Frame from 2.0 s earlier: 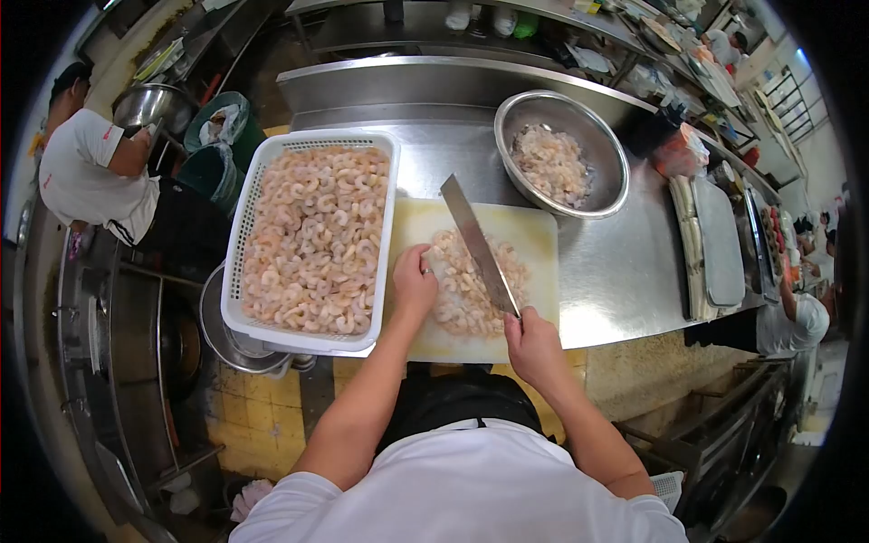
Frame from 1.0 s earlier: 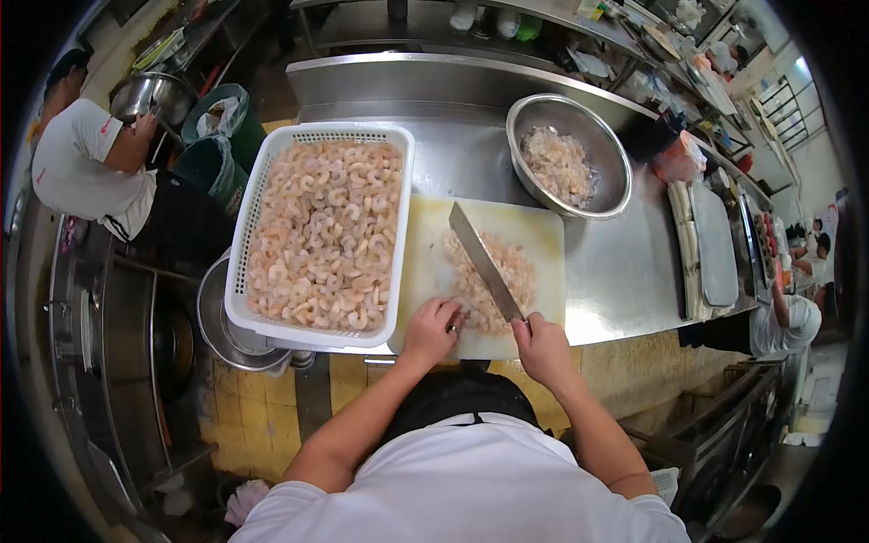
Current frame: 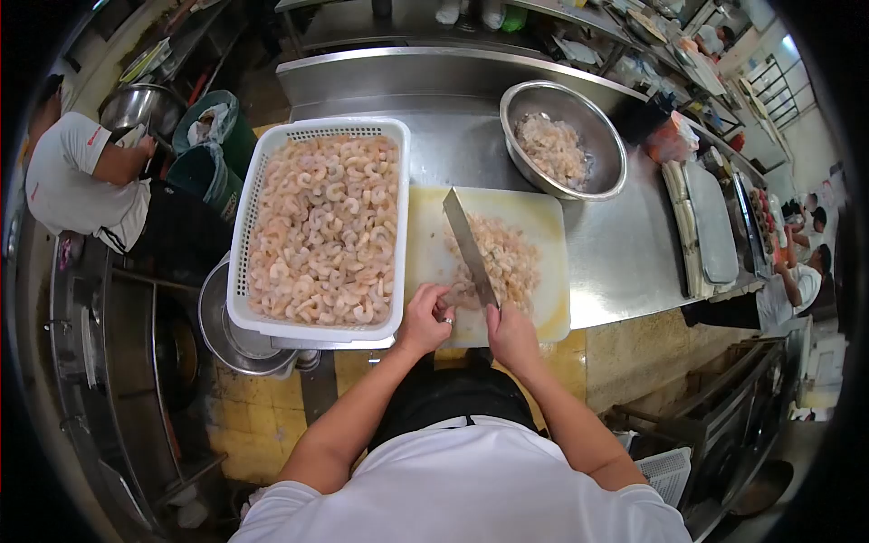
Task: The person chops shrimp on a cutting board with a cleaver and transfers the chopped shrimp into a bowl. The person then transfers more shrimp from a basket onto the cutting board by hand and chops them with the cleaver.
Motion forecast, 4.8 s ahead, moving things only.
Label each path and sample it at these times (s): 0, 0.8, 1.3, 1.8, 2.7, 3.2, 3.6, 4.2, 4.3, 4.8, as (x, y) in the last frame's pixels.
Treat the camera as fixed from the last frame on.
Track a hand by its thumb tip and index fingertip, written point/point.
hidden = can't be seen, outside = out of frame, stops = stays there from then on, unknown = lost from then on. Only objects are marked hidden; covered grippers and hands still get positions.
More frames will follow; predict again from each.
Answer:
steel cleaver: (471, 251) (471, 249) (468, 241) (469, 230) (467, 240) (477, 253) (480, 257) (499, 232) (493, 228) (540, 221)
left hand: (451, 310)/(448, 289) (444, 303)/(443, 290) (438, 300)/(438, 284) (429, 298)/(426, 283) (429, 295)/(427, 285) (431, 294)/(429, 283) (442, 300)/(435, 286) (452, 334)/(455, 330) (455, 325)/(458, 320) (465, 240)/(454, 226)
right hand: (491, 308)/(502, 317) (491, 301)/(501, 312) (491, 299)/(502, 312) (483, 293)/(495, 304) (483, 300)/(495, 309) (496, 305)/(507, 317) (499, 314)/(510, 324) (520, 292)/(529, 304) (514, 292)/(524, 302) (562, 283)/(572, 298)

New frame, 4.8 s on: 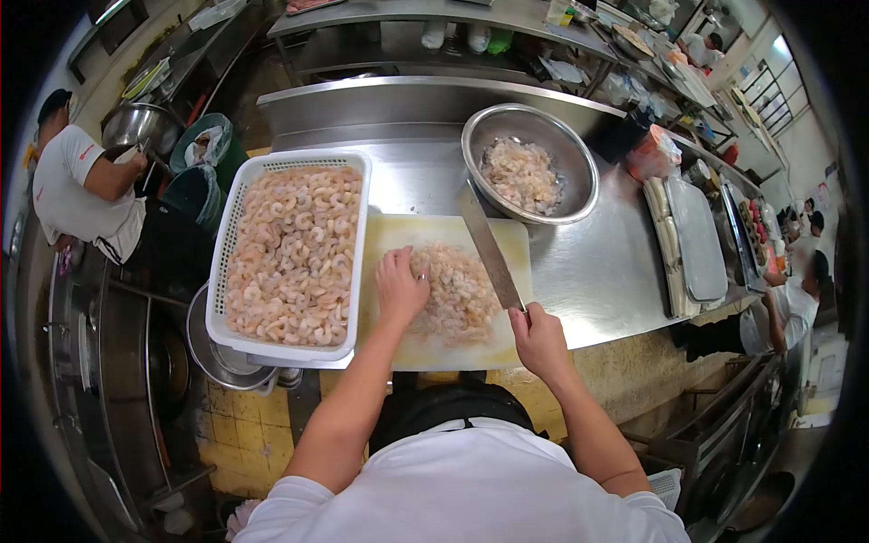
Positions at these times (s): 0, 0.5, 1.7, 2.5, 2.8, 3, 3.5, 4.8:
steel cleaver: (490, 248) (465, 277) (483, 306) (463, 314) (449, 303) (462, 281) (589, 133) (556, 248)
pile of chopped shrimp: (455, 292) (451, 307) (445, 303) (445, 300) (436, 286) (445, 262) (554, 122) (520, 172)
left hand: (422, 268)/(412, 254) (413, 303)/(408, 291) (415, 280)/(400, 262) (449, 304)/(419, 260) (451, 297)/(422, 253) (467, 275)/(432, 229) (568, 106)/(551, 87) (450, 206)/(449, 205)
right hand: (512, 311)/(525, 325) (506, 319)/(518, 317) (514, 355)/(522, 361) (467, 351)/(469, 368) (459, 342)/(461, 364) (476, 327)/(477, 348) (585, 194)/(590, 199) (570, 314)/(570, 317)

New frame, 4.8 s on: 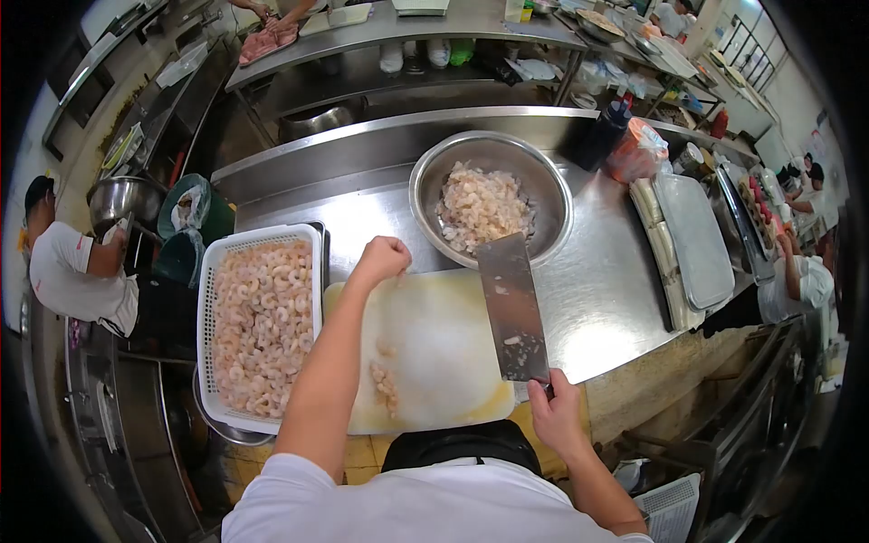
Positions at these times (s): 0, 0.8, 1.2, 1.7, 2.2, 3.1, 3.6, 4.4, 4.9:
steel cleaver: (515, 310) (472, 313) (420, 371) (419, 397) (511, 384) (390, 377) (520, 273) (538, 282) (439, 351)
small clump of shrimp scraps: (384, 383) (375, 392) (370, 397) (368, 417) (388, 401) (372, 385) (499, 230) hidden hidden
left hand: (407, 265)/(408, 262) (421, 345)/(417, 322) (371, 406)/(351, 387) (376, 410)/(346, 382) (392, 393)/(374, 363) (389, 386)/(360, 359) (505, 235)/(476, 189) (462, 290)/(458, 280) (338, 337)/(320, 320)
right hand: (532, 382)/(535, 383) (508, 369)/(513, 361) (485, 391)/(475, 379) (481, 419)/(471, 407) (520, 423)/(516, 440) (410, 423)/(415, 435) (528, 353)/(531, 371) (559, 350)/(556, 361) (480, 402)/(490, 403)

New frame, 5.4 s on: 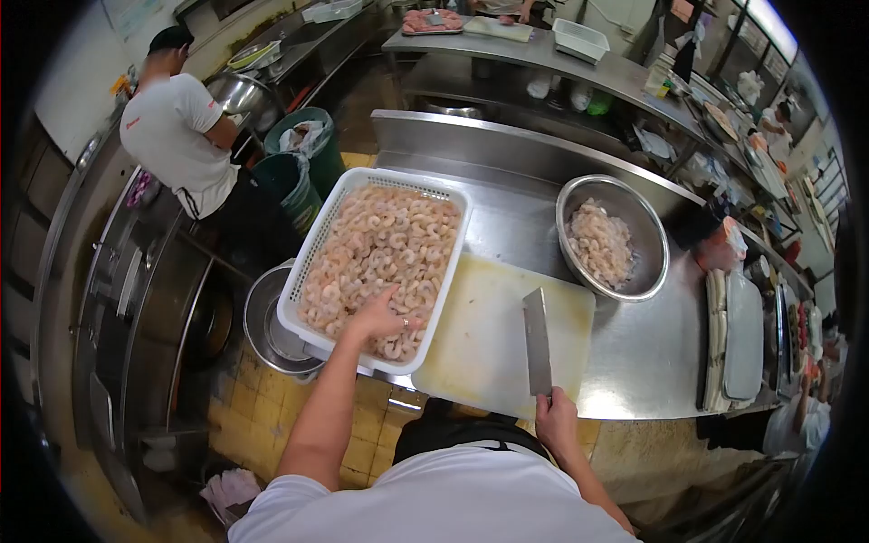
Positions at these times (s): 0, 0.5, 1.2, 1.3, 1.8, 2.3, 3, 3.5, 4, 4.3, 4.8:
bunch of peeled shrimp: hidden (392, 299) (447, 302) (481, 320) (504, 347) stops
handful of peeled shrimp: hidden hidden hidden hidden hidden (386, 298) (462, 293) hidden hidden hidden hidden
handful of peeled shrimp: hidden hidden hidden hidden hidden hidden hidden hidden (400, 278) (389, 278) (475, 299)
left hand: (419, 328)/(393, 287) (410, 306)/(410, 293) (473, 297)/(476, 293) (505, 319)/(510, 318) (433, 280)/(417, 256) (401, 306)/(388, 284) (476, 300)/(478, 291) (478, 279)/(464, 259) (421, 287)/(401, 261) (405, 282)/(400, 271) (488, 300)/(489, 291)

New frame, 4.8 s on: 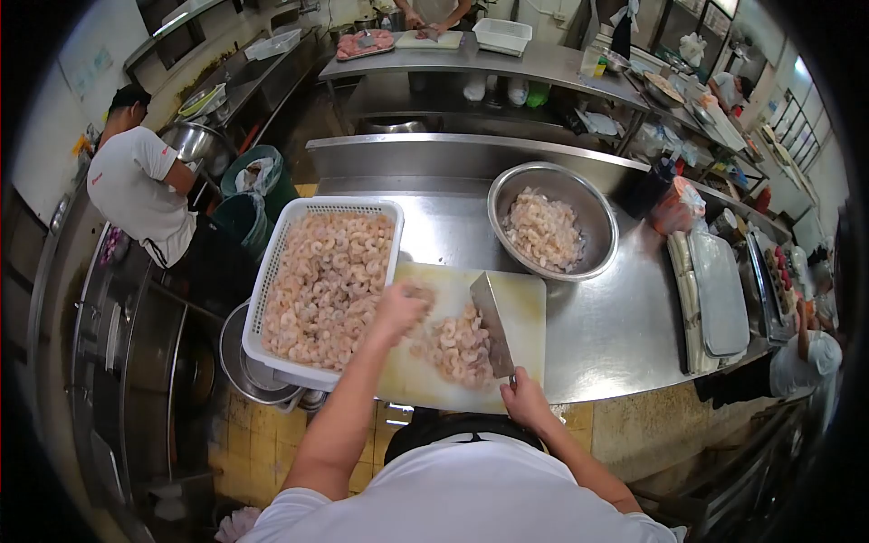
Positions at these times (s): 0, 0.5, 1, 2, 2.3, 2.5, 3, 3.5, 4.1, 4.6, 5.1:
steel cleaver: (493, 326) (503, 319) (497, 323) (503, 319) (504, 308) (501, 302) (535, 311) (529, 325) (520, 320) (524, 330) (508, 312)
handful of peeled shrimp: hidden hidden (356, 302) (445, 303) hidden hidden hidden hidden hidden hidden hidden
left hand: (425, 302)/(427, 294) (382, 288)/(372, 269) (368, 308)/(360, 287) (463, 311)/(456, 293) (475, 352)/(466, 321) (486, 383)/(484, 343) (505, 374)/(517, 350) (496, 338)/(490, 316) (504, 334)/(502, 329) (500, 335)/(500, 332) (495, 337)/(499, 334)
right hand: (503, 386)/(514, 383) (513, 380)/(520, 370) (505, 379)/(514, 369) (513, 368)/(521, 369) (519, 372)/(525, 365) (518, 364)/(524, 355) (544, 373)/(549, 367) (541, 378)/(545, 376) (536, 370)/(541, 374) (544, 381)/(550, 386) (528, 363)/(533, 366)

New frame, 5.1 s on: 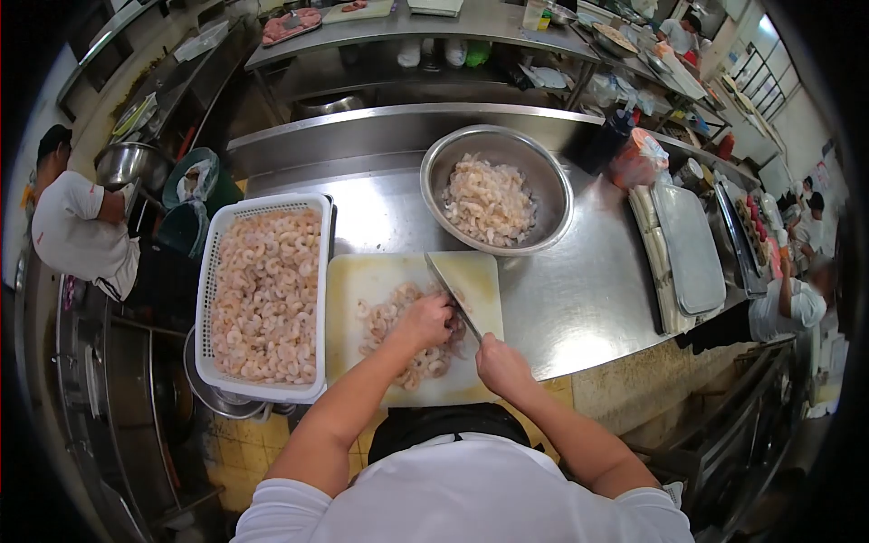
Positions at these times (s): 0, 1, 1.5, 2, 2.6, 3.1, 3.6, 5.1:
steel cleaver: (455, 299) (449, 300) (470, 318) (464, 305) (466, 298) (446, 302) (440, 295) (427, 281)
left hand: (446, 325)/(450, 322) (438, 302)/(433, 290) (444, 318)/(441, 308) (435, 311)/(433, 302) (431, 308)/(430, 304) (429, 317)/(430, 309) (427, 317)/(431, 312) (424, 331)/(420, 314)
right hand: (484, 352)/(491, 353) (471, 349)/(482, 347) (499, 374)/(508, 384) (492, 358)/(502, 371) (490, 349)/(499, 361) (479, 350)/(493, 360) (476, 342)/(489, 353) (456, 325)/(469, 336)

